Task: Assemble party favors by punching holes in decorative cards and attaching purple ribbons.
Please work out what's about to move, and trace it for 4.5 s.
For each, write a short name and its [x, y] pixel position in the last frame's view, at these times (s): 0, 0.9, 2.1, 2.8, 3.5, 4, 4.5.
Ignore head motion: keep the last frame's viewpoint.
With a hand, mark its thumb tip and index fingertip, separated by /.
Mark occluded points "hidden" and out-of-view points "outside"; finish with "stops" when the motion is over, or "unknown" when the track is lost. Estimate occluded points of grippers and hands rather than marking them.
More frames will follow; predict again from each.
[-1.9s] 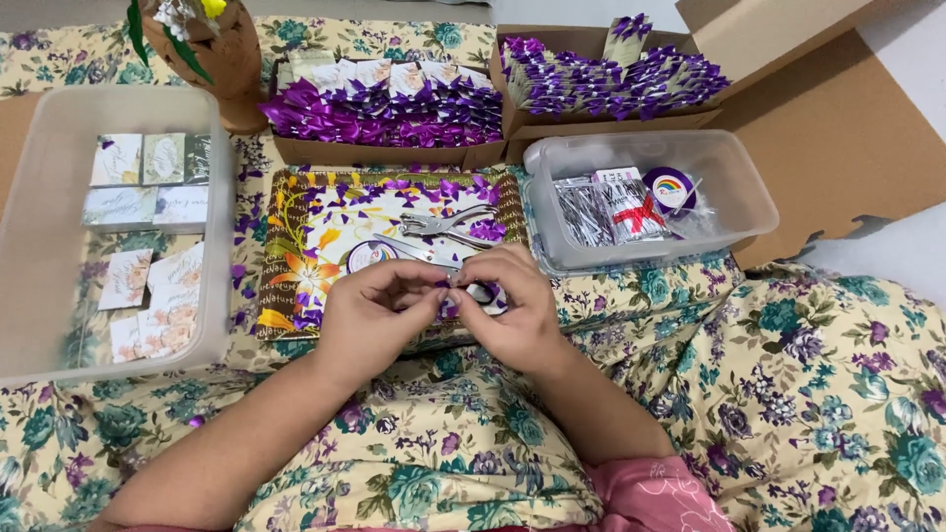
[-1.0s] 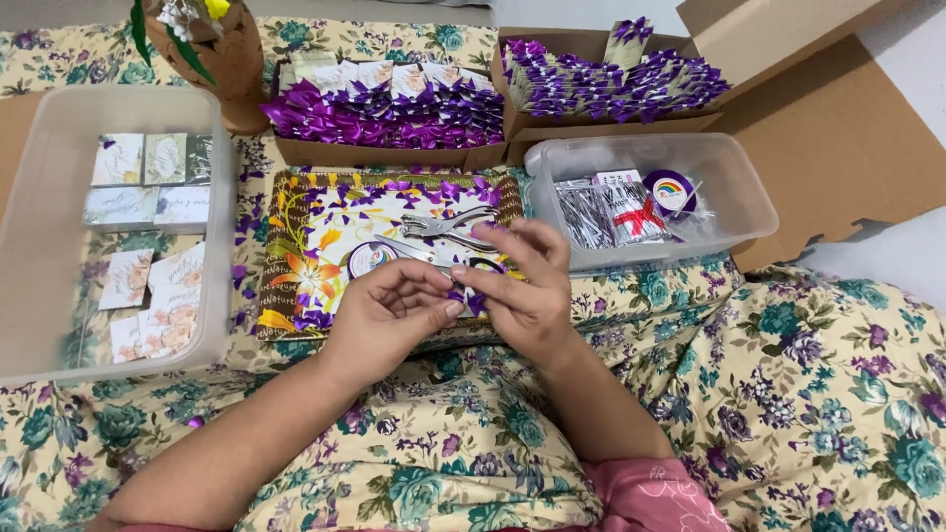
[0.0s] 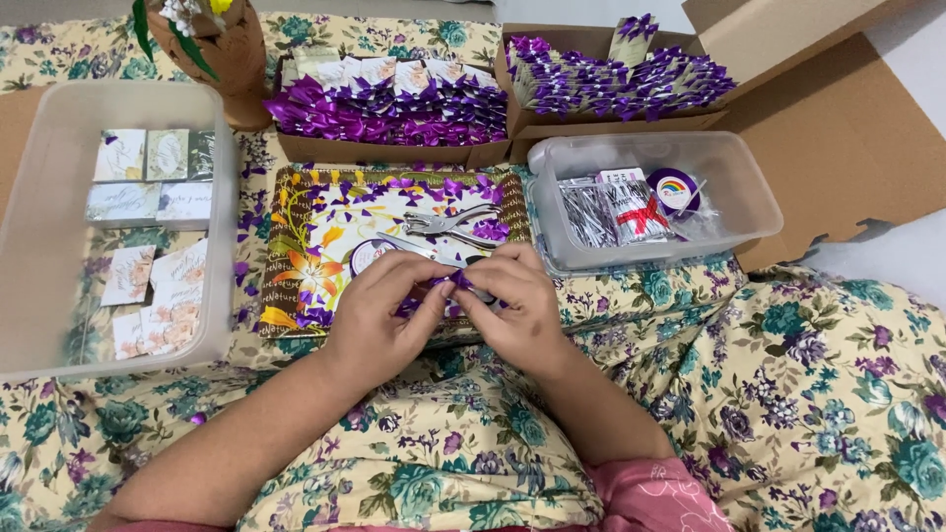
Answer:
small purple ribbon bow with silver twist tie: [454, 281] [446, 281] [439, 276] [439, 278] [443, 279] [445, 298] [468, 327]
left hand: [447, 282]/[452, 270] [435, 284]/[435, 275] [429, 278]/[431, 273] [433, 285]/[431, 270] [428, 283]/[429, 281] [435, 300]/[440, 290] [454, 331]/[462, 320]
right hand: [457, 286]/[454, 283] [446, 297]/[450, 293] [442, 303]/[442, 292] [442, 301]/[443, 289] [444, 306]/[440, 301] [454, 305]/[455, 305] [456, 286]/[462, 244]

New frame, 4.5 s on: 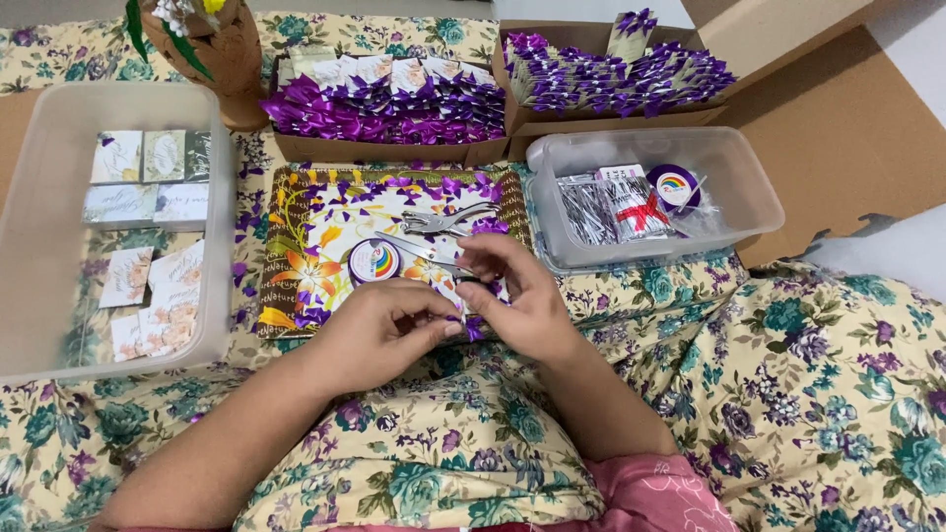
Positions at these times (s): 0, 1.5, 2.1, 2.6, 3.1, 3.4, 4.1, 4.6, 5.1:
small purple ribbon bow with silver twist tie: [467, 324] [447, 280] [447, 276] [457, 265] [454, 268] hidden hidden hidden hidden
white card with peach floral print: [167, 327] [167, 327] hidden hidden [160, 305] [160, 300] [293, 252] [408, 248] [381, 223]
left hand: [453, 328]/[461, 317] [434, 283]/[436, 279] [290, 248]/[282, 231] [187, 329]/[112, 267] [184, 335]/[155, 291] [154, 296]/[137, 311] [300, 281]/[295, 249] [392, 246]/[414, 252] [392, 234]/[384, 213]
right hand: [455, 282]/[460, 240] [445, 302]/[451, 300] [452, 294]/[446, 289] [462, 278]/[464, 261] [457, 284]/[460, 269] [457, 283]/[450, 278] [461, 239]/[457, 199] [450, 243]/[458, 215] [479, 259]/[468, 231]

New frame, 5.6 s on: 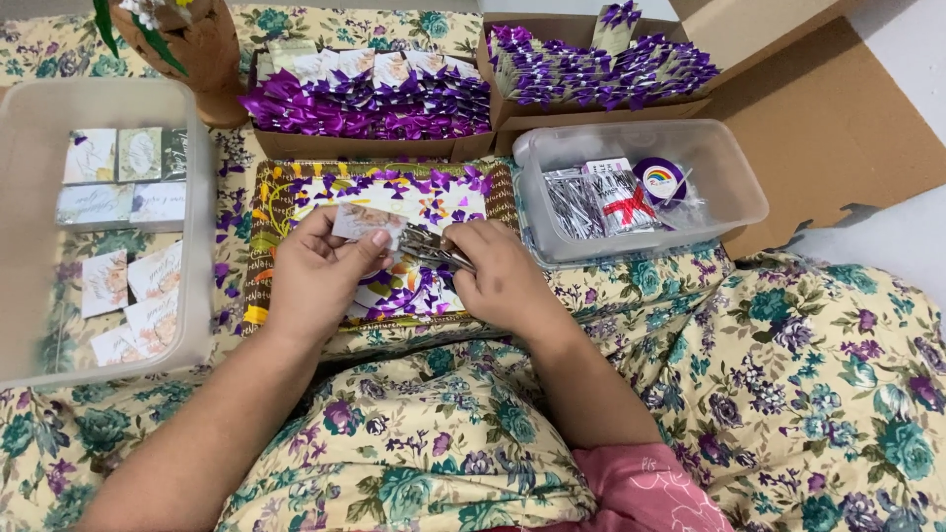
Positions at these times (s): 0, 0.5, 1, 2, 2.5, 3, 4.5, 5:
white card with peach floral print: [370, 228] [377, 235] [380, 239] [381, 242] [381, 242] [382, 242] [386, 250] [394, 255]
metal plier-style hole punch: [439, 250] [438, 255] [440, 256] [442, 260] [442, 258] [443, 258] [444, 224] [446, 225]
left hand: [383, 235]/[369, 219] [391, 242]/[381, 225] [393, 246]/[385, 231] [394, 249]/[387, 235] [393, 251]/[386, 236] [393, 251]/[387, 237] [379, 245]/[374, 231] [386, 247]/[377, 236]
right hand: [466, 268]/[441, 242] [466, 268]/[448, 255] [464, 267]/[449, 257] [464, 262]/[454, 264] [469, 264]/[457, 265] [469, 263]/[457, 265] [455, 245]/[440, 219] [441, 285]/[442, 274]

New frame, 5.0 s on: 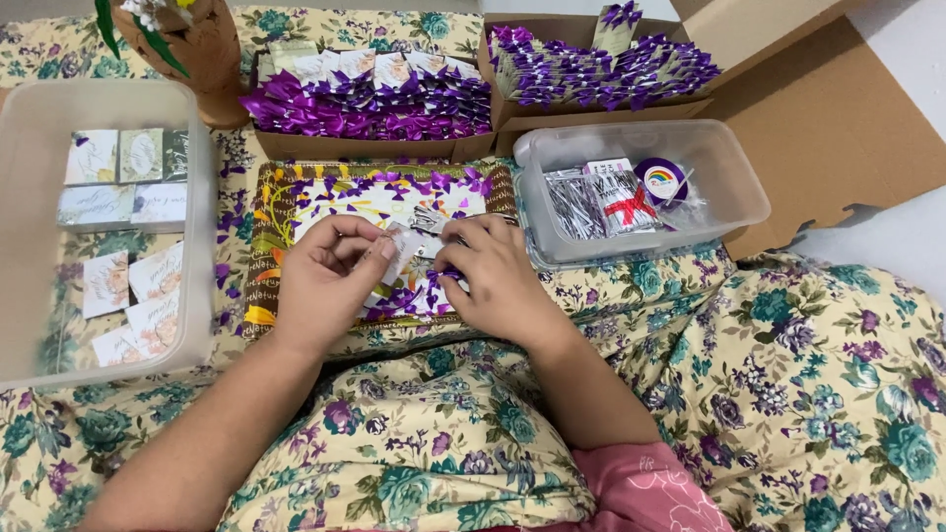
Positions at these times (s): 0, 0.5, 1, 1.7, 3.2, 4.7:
small purple ribbon bow with silver twist tie: hidden [461, 257] [430, 245] [419, 258] [430, 268] [420, 267]
white card with peach floral print: [396, 254] [422, 274] [423, 281] [422, 289] [421, 291] [420, 304]
left hand: [389, 246]/[380, 235] [416, 276]/[407, 235] [417, 280]/[410, 241] [420, 280]/[409, 246] [418, 271]/[413, 264] [414, 278]/[414, 269]
right hand: [444, 284]/[444, 274] [468, 242]/[482, 231] [438, 253]/[452, 247] [430, 260]/[430, 251] [448, 267]/[435, 237] [428, 276]/[424, 256]

